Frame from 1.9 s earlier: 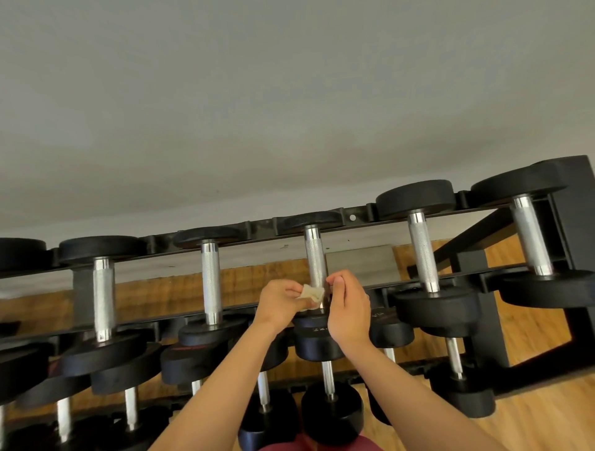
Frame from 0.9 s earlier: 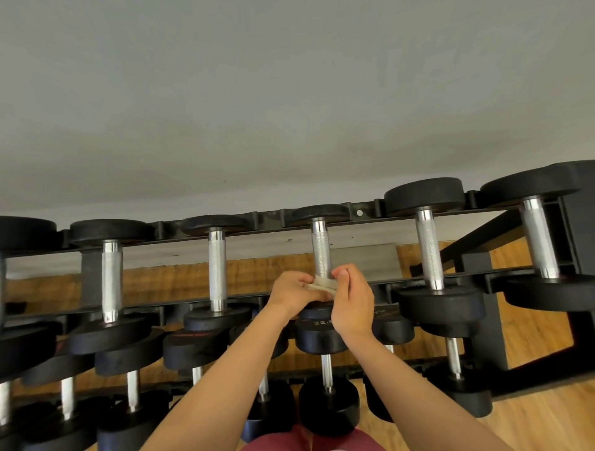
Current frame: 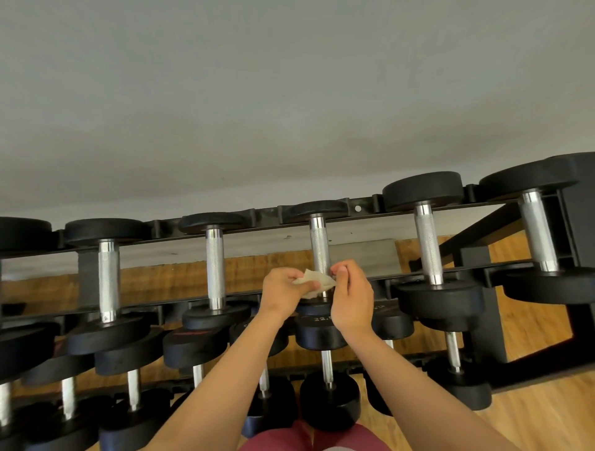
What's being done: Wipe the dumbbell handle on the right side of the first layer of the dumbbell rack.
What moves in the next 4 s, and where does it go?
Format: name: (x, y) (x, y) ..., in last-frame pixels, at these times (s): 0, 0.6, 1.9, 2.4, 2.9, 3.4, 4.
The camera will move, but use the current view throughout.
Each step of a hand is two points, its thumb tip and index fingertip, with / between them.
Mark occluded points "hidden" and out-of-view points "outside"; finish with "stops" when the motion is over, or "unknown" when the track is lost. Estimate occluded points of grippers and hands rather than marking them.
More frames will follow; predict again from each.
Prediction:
crumpled white wet wipe: (316, 280) (322, 274) (327, 265) (322, 264) (328, 254) (317, 253) (317, 250)
left hand: (320, 282)/(316, 285) (328, 274)/(324, 273) (327, 261)/(321, 263) (319, 254)/(317, 257) (324, 242)/(318, 243) (318, 254)/(316, 245) (322, 250)/(319, 250)

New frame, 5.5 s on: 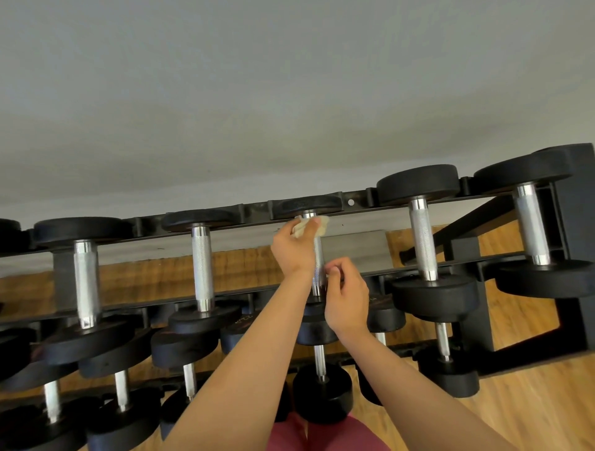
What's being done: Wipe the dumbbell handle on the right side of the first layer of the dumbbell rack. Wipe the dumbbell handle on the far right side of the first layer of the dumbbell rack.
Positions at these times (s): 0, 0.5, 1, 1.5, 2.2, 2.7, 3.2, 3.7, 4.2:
crumpled white wet wipe: (311, 226) (312, 222) (307, 223) (311, 260) (320, 283) (334, 289) (426, 294) (456, 276) (411, 195)
left hand: (313, 216)/(310, 220) (310, 213)/(307, 221) (301, 217)/(303, 220) (313, 256)/(308, 262) (333, 285)/(313, 281) (351, 293)/(341, 299) (445, 327)/(435, 292) (437, 319)/(470, 284) (409, 215)/(408, 185)
right hand: (334, 266)/(325, 272) (334, 267)/(325, 273) (334, 267)/(325, 273) (334, 266)/(325, 273) (375, 322)/(366, 321) (455, 332)/(448, 324) (480, 299)/(472, 273) (480, 288)/(466, 277) (456, 262)/(444, 271)

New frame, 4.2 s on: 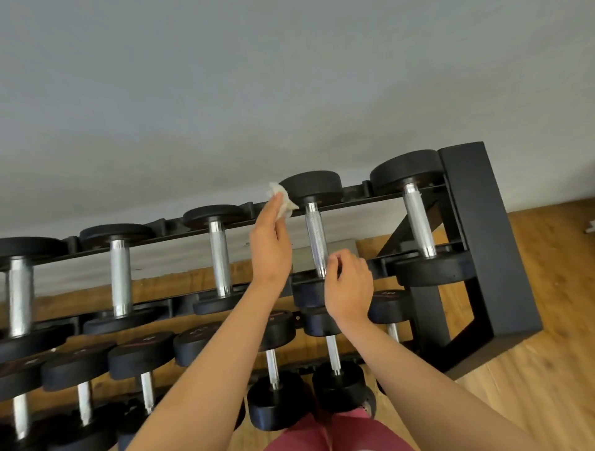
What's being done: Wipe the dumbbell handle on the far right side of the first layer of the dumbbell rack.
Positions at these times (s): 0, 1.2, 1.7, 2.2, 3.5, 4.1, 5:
crumpled white wet wipe: (282, 199) (312, 221) (315, 214) (310, 217) (315, 224) (303, 220) (305, 221)
left hand: (281, 217)/(278, 191) (318, 219)/(307, 216) (314, 204)/(315, 213) (306, 208)/(308, 211) (316, 214)/(318, 221) (304, 213)/(310, 223) (312, 215)/(310, 218)

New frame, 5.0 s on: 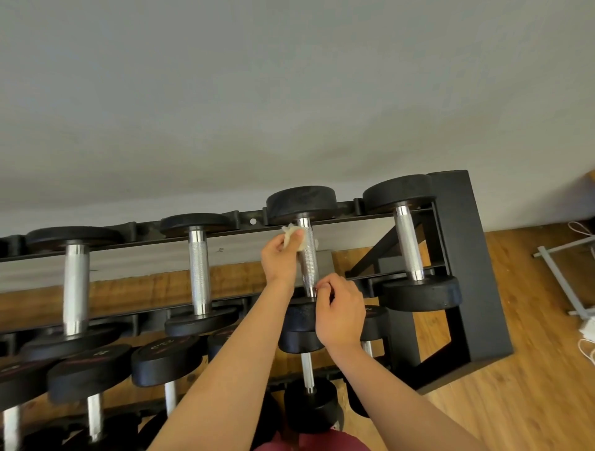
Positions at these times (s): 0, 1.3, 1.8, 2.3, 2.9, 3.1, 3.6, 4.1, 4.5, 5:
crumpled white wet wipe: (296, 237) (294, 254) (292, 266) (292, 268) (299, 253) (302, 262) (313, 264) (306, 273) (302, 282) (307, 285)
left hand: (304, 231)/(302, 234) (299, 247)/(301, 247) (301, 263)/(302, 261) (302, 263)/(305, 262) (300, 244)/(305, 248) (294, 260)/(297, 254) (314, 259)/(311, 267) (310, 271)/(306, 271) (305, 282)/(301, 284) (310, 291)/(305, 286)
right hand: (327, 281)/(315, 290) (328, 282)/(316, 291) (328, 282)/(317, 291) (328, 282)/(316, 291) (327, 282)/(316, 291) (328, 281)/(317, 292) (328, 281)/(317, 291) (327, 281)/(316, 292) (332, 280)/(320, 287) (338, 280)/(329, 278)

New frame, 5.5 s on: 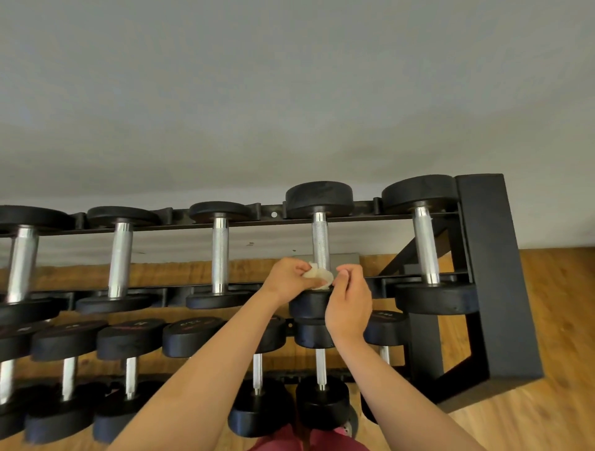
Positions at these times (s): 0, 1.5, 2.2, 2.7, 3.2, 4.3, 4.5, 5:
crumpled white wet wipe: (318, 276) (357, 262) (329, 282) (335, 277) (325, 273) (333, 270) (327, 262) (332, 256)
left hand: (324, 280)/(316, 281) (314, 262)/(319, 266) (306, 271)/(312, 271) (321, 282)/(323, 284) (314, 275)/(315, 276) (308, 274)/(313, 272) stops
right hand: (346, 269)/(336, 272) (342, 271)/(342, 277) (324, 280)/(329, 288) (327, 272)/(330, 282) (312, 282)/(326, 283) (322, 274)/(331, 275) (316, 270)/(325, 263) (322, 257)/(330, 251)

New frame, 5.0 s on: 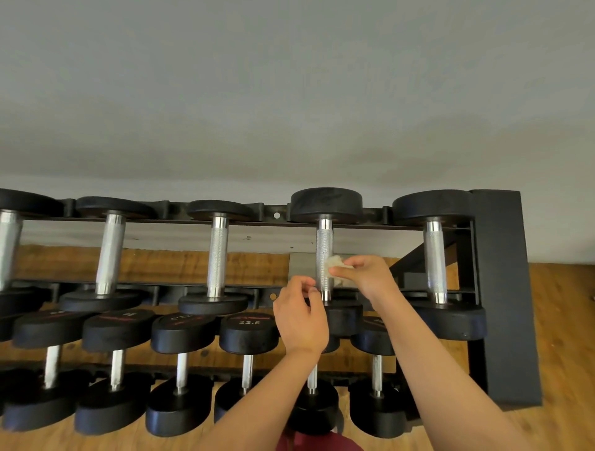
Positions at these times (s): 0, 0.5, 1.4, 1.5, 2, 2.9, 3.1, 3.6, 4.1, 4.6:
crumpled white wet wipe: (336, 266) (331, 251) (330, 236) (325, 233) (327, 231) (336, 271) (339, 289) (332, 266) (331, 249) (335, 284)
left hand: (309, 287)/(317, 285) (312, 286)/(318, 285) (310, 288)/(318, 287) (311, 287)/(318, 288) (313, 287)/(321, 289) (314, 287)/(319, 288) (315, 288)/(317, 286) (314, 290)/(316, 285) (328, 282)/(320, 286) (318, 282)/(320, 287)
right hand: (326, 267)/(334, 261) (321, 249)/(333, 245) (339, 231)/(338, 225) (332, 231)/(336, 224) (332, 226)/(328, 228) (334, 263)/(332, 266) (332, 290)/(334, 292) (330, 263)/(335, 259) (329, 241)/(333, 245) (332, 288)/(336, 291)

